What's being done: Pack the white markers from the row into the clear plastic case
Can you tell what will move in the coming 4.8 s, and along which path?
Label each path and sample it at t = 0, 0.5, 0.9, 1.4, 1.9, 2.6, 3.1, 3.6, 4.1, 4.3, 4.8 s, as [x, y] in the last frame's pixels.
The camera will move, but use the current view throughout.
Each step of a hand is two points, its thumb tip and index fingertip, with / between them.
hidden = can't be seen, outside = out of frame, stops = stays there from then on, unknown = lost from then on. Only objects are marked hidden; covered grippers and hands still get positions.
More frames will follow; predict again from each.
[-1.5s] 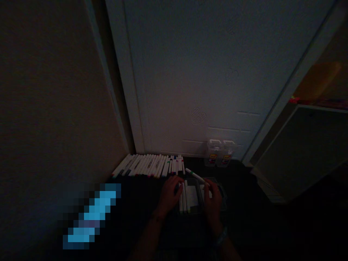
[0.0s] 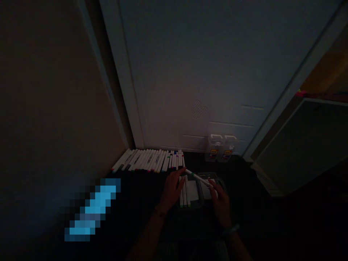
white marker with green band: [199, 178] [197, 182] [197, 182] [197, 183] [195, 185] [194, 188] [195, 190] stops
left hand: [183, 179]/[186, 169] [182, 177]/[184, 178] [184, 179]/[185, 179] [183, 179]/[184, 179] [182, 178]/[183, 181] [181, 180]/[182, 188] [187, 182]/[183, 192] [190, 186]/[188, 190] [187, 183]/[187, 189] stops
right hand: [212, 188]/[209, 181] [209, 189]/[208, 180] [211, 188]/[209, 182] [210, 189]/[208, 186] [208, 190]/[205, 185] [207, 193]/[205, 196] [209, 191]/[206, 197] stops

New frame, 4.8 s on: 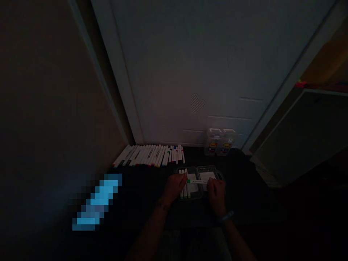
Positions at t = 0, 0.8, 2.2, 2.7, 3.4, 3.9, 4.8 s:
white marker with green band: [196, 182] [204, 175] [195, 182] [195, 185] [210, 171] [203, 176] [191, 182]
left hand: [186, 176]/[185, 183] [178, 172]/[179, 178] [187, 178]/[186, 183] [187, 178]/[183, 185] [180, 174]/[180, 181] [186, 176]/[189, 171] [184, 175]/[189, 170]
right hand: [209, 182]/[207, 189] [217, 180]/[213, 185] [207, 183]/[203, 184] [206, 182]/[205, 188] [222, 180]/[220, 178] [209, 183]/[208, 178] [192, 196]/[190, 189]

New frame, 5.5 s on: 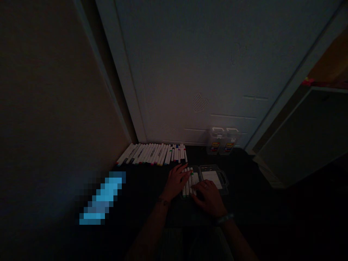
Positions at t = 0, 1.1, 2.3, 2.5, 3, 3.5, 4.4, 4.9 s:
left hand: [189, 175]/[192, 172] [188, 175]/[193, 169] [188, 175]/[192, 168] [188, 175]/[193, 169] [188, 176]/[192, 169] [189, 177]/[193, 169] [186, 175]/[191, 168] [180, 168]/[184, 161]
right hand: [194, 195]/[192, 189] [197, 188]/[197, 176] [196, 190]/[194, 180] [197, 190]/[194, 180] [197, 190]/[194, 181] [197, 189]/[194, 181] [194, 194]/[188, 188] [190, 207]/[183, 189]

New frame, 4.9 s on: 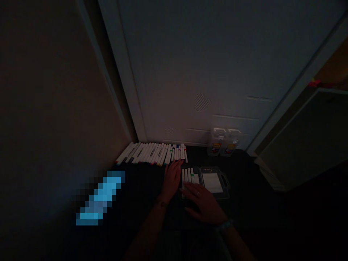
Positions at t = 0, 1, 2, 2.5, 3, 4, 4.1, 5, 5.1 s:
left hand: [180, 169]/[184, 161] [177, 167]/[184, 162] [167, 165]/[173, 159] [186, 177]/[192, 168] [186, 178]/[190, 171] [182, 205]/[182, 182] [181, 205]/[182, 182] [190, 168]/[189, 164] [190, 163]/[187, 161]
right hand: [189, 209]/[183, 191] [182, 214]/[179, 190] [184, 188]/[178, 173] [191, 214]/[183, 195] [192, 212]/[183, 196] [193, 204]/[187, 191] [192, 204]/[187, 192] [206, 191]/[200, 185] [206, 191]/[200, 185]

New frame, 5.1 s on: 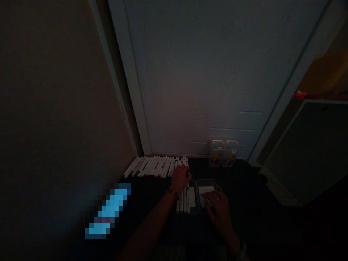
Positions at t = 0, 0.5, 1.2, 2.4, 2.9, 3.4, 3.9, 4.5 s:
white marker with red band: [188, 165] [188, 165] [189, 170] [185, 184] [186, 180] [192, 178] [192, 180] [193, 181]
left hand: [192, 174]/[190, 173] [193, 173]/[188, 174] [190, 171]/[189, 177] [174, 175]/[175, 183] [176, 174]/[178, 185] [178, 176]/[183, 180] [182, 180]/[183, 177] [182, 181]/[183, 180]
right hand: [208, 202]/[202, 196] [206, 203]/[201, 199] [205, 204]/[200, 199] [195, 193]/[192, 186] [194, 188]/[191, 182] [206, 178]/[201, 179] stops

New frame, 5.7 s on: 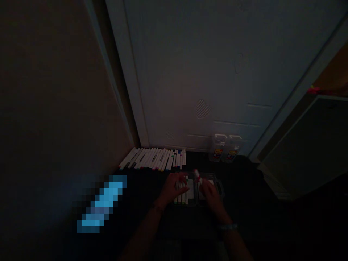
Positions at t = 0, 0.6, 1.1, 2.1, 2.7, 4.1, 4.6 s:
white marker with red band: [199, 179] [190, 177] stops
left hand: [189, 189]/[188, 175] [182, 177]/[182, 176] [181, 177]/[183, 176] [179, 174]/[183, 174] stops
right hand: [204, 182]/[197, 180] [205, 179]/[201, 176] [207, 177]/[203, 173] [207, 177]/[203, 174] stops

